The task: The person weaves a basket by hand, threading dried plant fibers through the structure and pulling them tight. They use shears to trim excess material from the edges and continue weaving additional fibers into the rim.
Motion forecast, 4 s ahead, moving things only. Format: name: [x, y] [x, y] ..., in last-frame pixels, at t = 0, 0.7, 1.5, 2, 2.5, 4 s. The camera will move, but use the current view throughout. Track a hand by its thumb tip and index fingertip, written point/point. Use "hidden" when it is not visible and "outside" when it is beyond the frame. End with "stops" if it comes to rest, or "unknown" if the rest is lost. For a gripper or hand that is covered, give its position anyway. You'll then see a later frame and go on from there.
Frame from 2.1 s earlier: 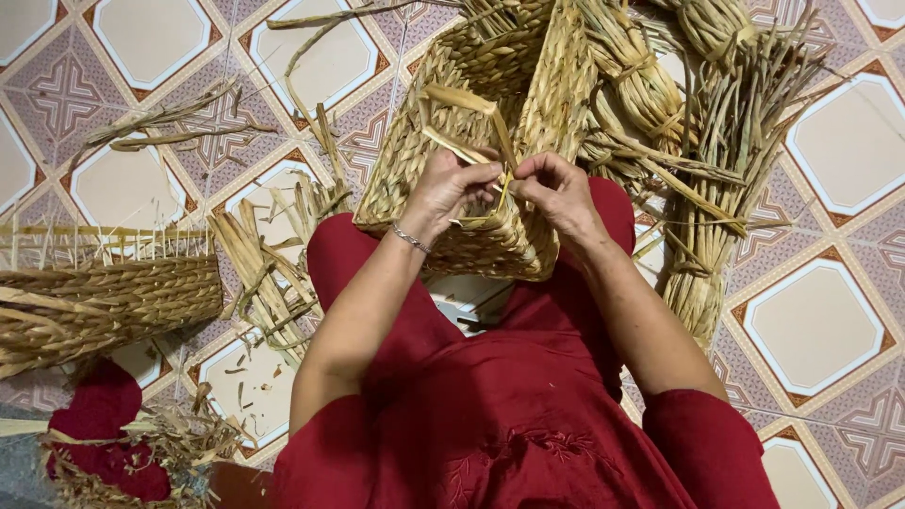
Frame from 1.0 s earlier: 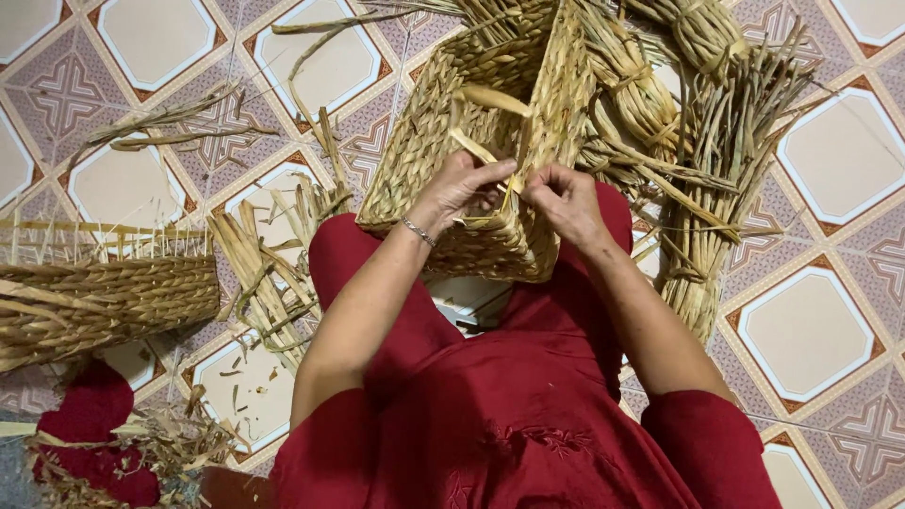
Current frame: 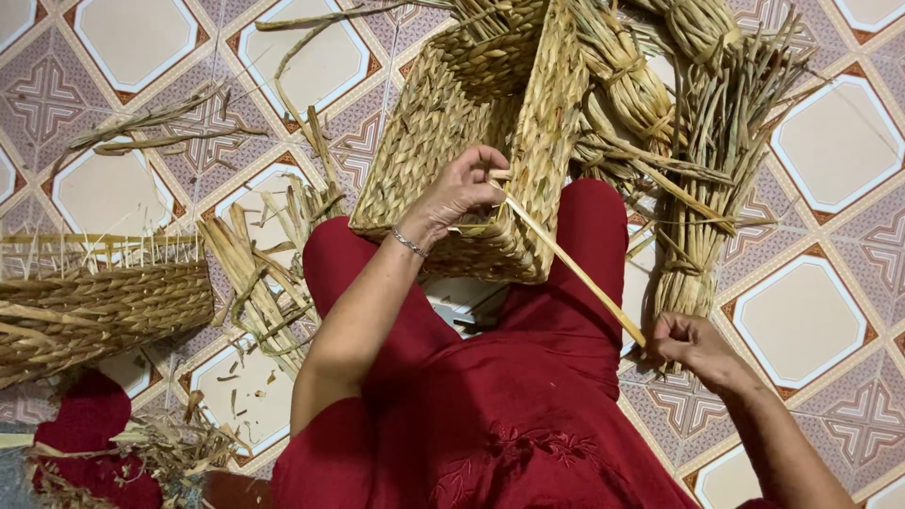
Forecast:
flat dried fiber strip: [568, 263] [571, 270] [573, 274] [378, 141] [379, 121] [456, 126]
left hand: [504, 197]/[505, 166] [508, 193]/[499, 181] [502, 208]/[489, 191] [402, 138]/[403, 125] [385, 140]/[355, 91] [490, 199]/[486, 182]
right hand: [657, 346]/[663, 348] [548, 223]/[534, 235] [563, 238]/[550, 251] [508, 205]/[504, 190] [494, 247]/[502, 194] [499, 248]/[508, 193]

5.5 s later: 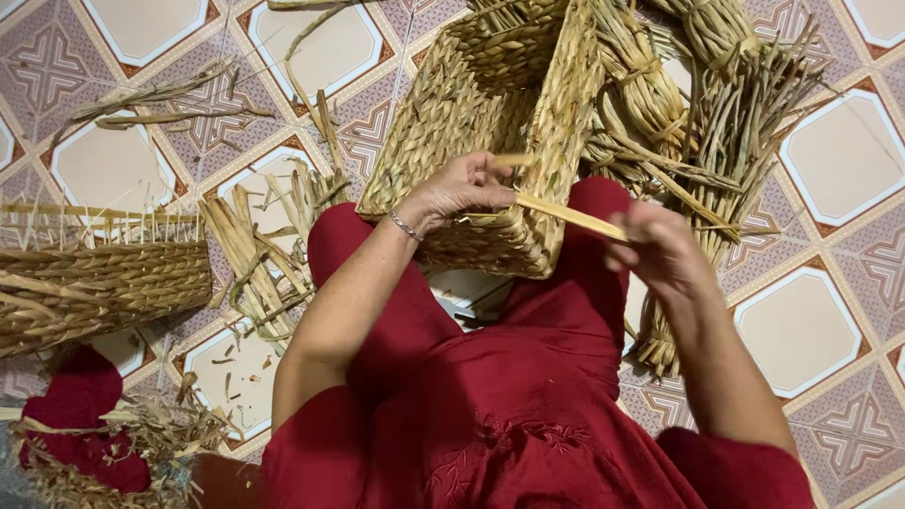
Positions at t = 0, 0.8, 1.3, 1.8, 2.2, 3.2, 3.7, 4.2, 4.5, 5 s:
flat dried fiber strip: [559, 212] [566, 271] [567, 277] [572, 278] [390, 201] [403, 146] [441, 148] [449, 149] [455, 150] [468, 147]
left hand: [510, 200]/[509, 172] [518, 202]/[509, 192] [506, 210]/[499, 203] [510, 214]/[499, 203] [479, 190]/[481, 208] [384, 138]/[384, 131] [427, 140]/[454, 147] [489, 197]/[483, 169] [488, 204]/[485, 170] [492, 202]/[495, 178]
right hand: [630, 221]/[639, 238] [612, 321]/[606, 297] [541, 244]/[543, 263] [562, 236]/[552, 253] [522, 184]/[517, 172] [511, 218]/[503, 206] [501, 240]/[511, 196] [502, 237]/[510, 195] [500, 240]/[511, 197] [509, 229]/[516, 197]

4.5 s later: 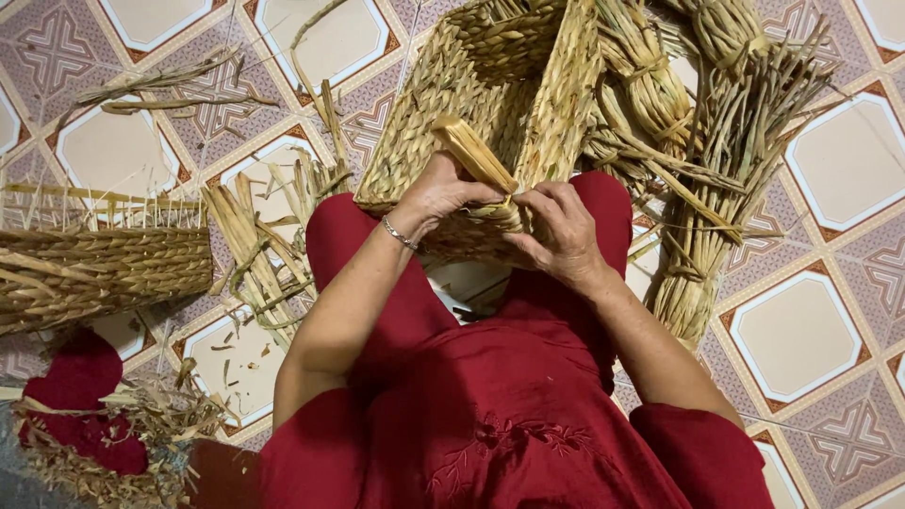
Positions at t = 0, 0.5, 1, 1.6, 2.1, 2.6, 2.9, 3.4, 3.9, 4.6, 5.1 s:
rectangular woven basket: [484, 124] [485, 126] [488, 127] [485, 128] [487, 125] [487, 124] [482, 124] [475, 124] [480, 121] [485, 158] [496, 172]
flat dried fiber strip: [467, 144] [480, 141] [478, 145] [556, 208] [571, 255] [574, 264] [566, 292] [471, 298] [412, 162] [450, 186] [455, 108]
left hand: [498, 200]/[496, 166] [501, 198]/[505, 174] [507, 195]/[503, 158] [505, 193]/[502, 176] [520, 175]/[516, 181] [516, 207]/[511, 193] [518, 209]/[512, 195] [511, 219]/[505, 191] [429, 162]/[443, 167] [446, 181]/[478, 161] [425, 83]/[311, 35]
right hand: [508, 237]/[522, 194] [518, 226]/[527, 194] [527, 193]/[528, 197] [639, 231]/[646, 238] [634, 315]/[639, 313] [553, 231]/[556, 248] [551, 260]/[559, 282] [509, 293]/[513, 300] [515, 240]/[549, 183] [594, 194]/[602, 137] [571, 190]/[593, 158]

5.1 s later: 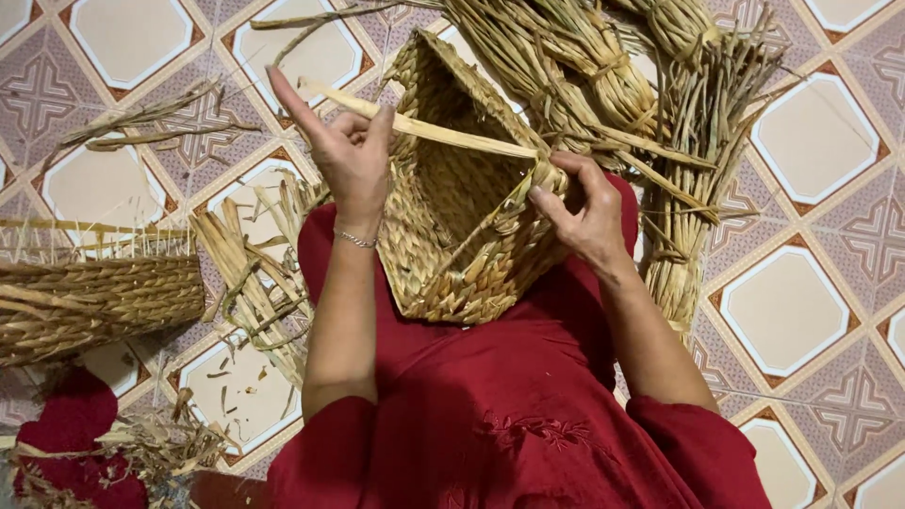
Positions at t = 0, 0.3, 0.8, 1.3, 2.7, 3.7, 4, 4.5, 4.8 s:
flat dried fiber strip: [417, 127] [426, 134] [468, 130] [480, 125] [510, 146] [658, 194] [645, 199] [579, 181] [583, 181]
left hand: [386, 107]/[274, 73] [404, 140]/[385, 91] [466, 142]/[480, 138] [512, 180]/[511, 155] [520, 204]/[500, 164] [510, 189]/[510, 188] [501, 209]/[512, 187] [518, 185]/[514, 188] [498, 159]/[512, 184]
right hand: [537, 193]/[554, 161] [538, 190]/[557, 164] [532, 191]/[552, 167] [528, 194]/[558, 168] [563, 210]/[563, 211] [808, 205]/[815, 204] [604, 257]/[607, 253] [516, 204]/[548, 152] [522, 196]/[553, 152]

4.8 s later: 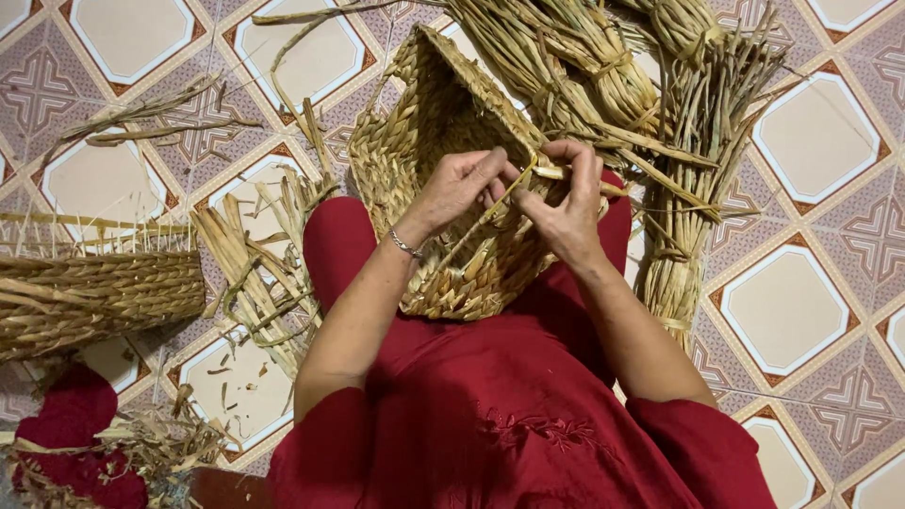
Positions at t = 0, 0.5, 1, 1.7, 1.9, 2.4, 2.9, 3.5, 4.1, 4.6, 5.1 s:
flat dried fiber strip: [583, 180] [581, 180] [573, 220] [445, 106] [451, 109] [454, 123] [480, 147] [486, 140] [482, 140] [487, 139] [560, 211]
left hand: [497, 157]/[511, 182] [512, 185]/[519, 177] [490, 186]/[494, 164] [482, 126]/[484, 134] [450, 91]/[428, 68] [407, 104]/[415, 91] [504, 179]/[509, 150] [503, 176]/[507, 151] [496, 166]/[502, 151] [503, 166]/[503, 145] [511, 177]/[506, 139]
right hand: [521, 195]/[552, 151] [523, 195]/[552, 150] [574, 210]/[585, 207] [538, 177]/[540, 157] [524, 192]/[542, 158] [535, 186]/[554, 156] [533, 192]/[550, 187] [521, 193]/[536, 177] [521, 177]/[534, 174] [530, 177]/[534, 181] [636, 243]/[637, 252]

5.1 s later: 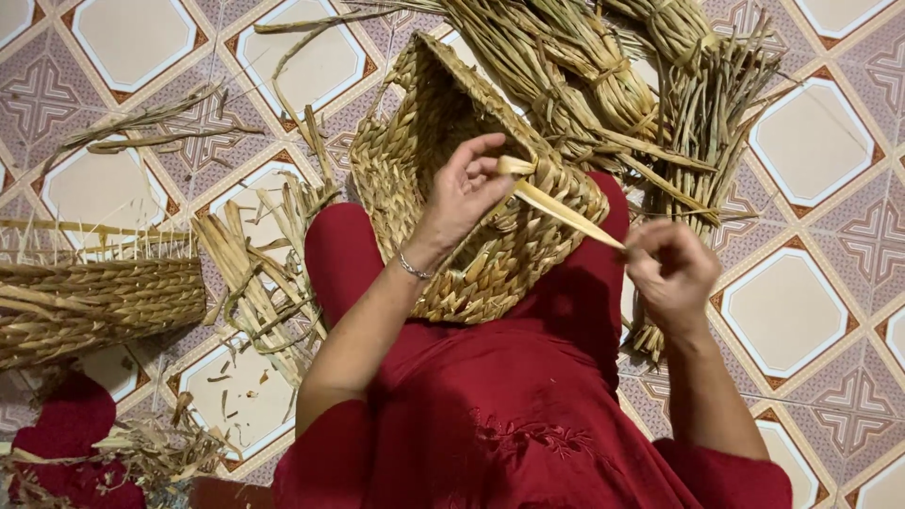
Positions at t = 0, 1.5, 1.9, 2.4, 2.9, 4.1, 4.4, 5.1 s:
flat dried fiber strip: [559, 211] [536, 264] [496, 275] [443, 145] [448, 151] [482, 165] [486, 169] [538, 254]
left hand: [508, 178]/[504, 140] [507, 190]/[500, 187] [534, 218]/[511, 173] [433, 128]/[411, 108] [417, 147]/[416, 134] [497, 195]/[500, 168] [495, 191]/[496, 170] [501, 202]/[501, 174]
right hand: [634, 242]/[636, 252] [531, 253]/[541, 278] [504, 272]/[516, 278] [513, 202]/[549, 146] [517, 194]/[551, 155] [511, 202]/[533, 183] [511, 200]/[521, 199] [581, 299]/[577, 295]

